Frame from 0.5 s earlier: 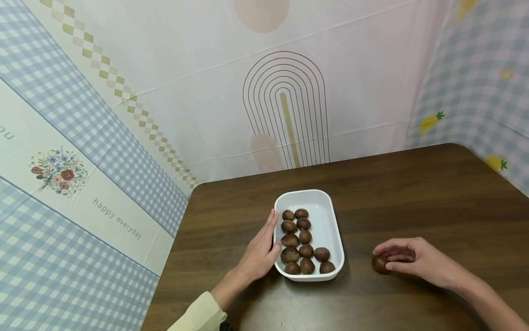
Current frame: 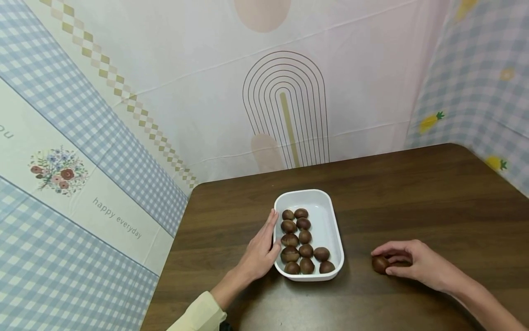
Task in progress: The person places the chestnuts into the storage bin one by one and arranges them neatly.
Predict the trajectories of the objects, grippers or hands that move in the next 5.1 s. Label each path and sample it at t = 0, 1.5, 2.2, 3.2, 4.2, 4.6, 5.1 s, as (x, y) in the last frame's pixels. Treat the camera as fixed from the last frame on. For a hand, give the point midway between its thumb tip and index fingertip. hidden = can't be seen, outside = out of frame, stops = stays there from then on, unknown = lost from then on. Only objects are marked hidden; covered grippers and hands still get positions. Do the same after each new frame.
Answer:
glossy brown chestnut: (380, 264) (356, 223) (327, 222) (324, 229) (319, 240) stops
right hand: (381, 261) (355, 223) (328, 221) (321, 233) (318, 241) (313, 234) (316, 230)

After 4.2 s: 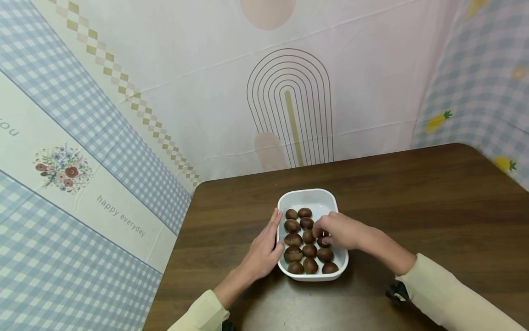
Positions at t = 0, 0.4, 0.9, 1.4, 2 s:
right hand: (322, 241) (317, 234) (320, 230) (318, 228) unknown

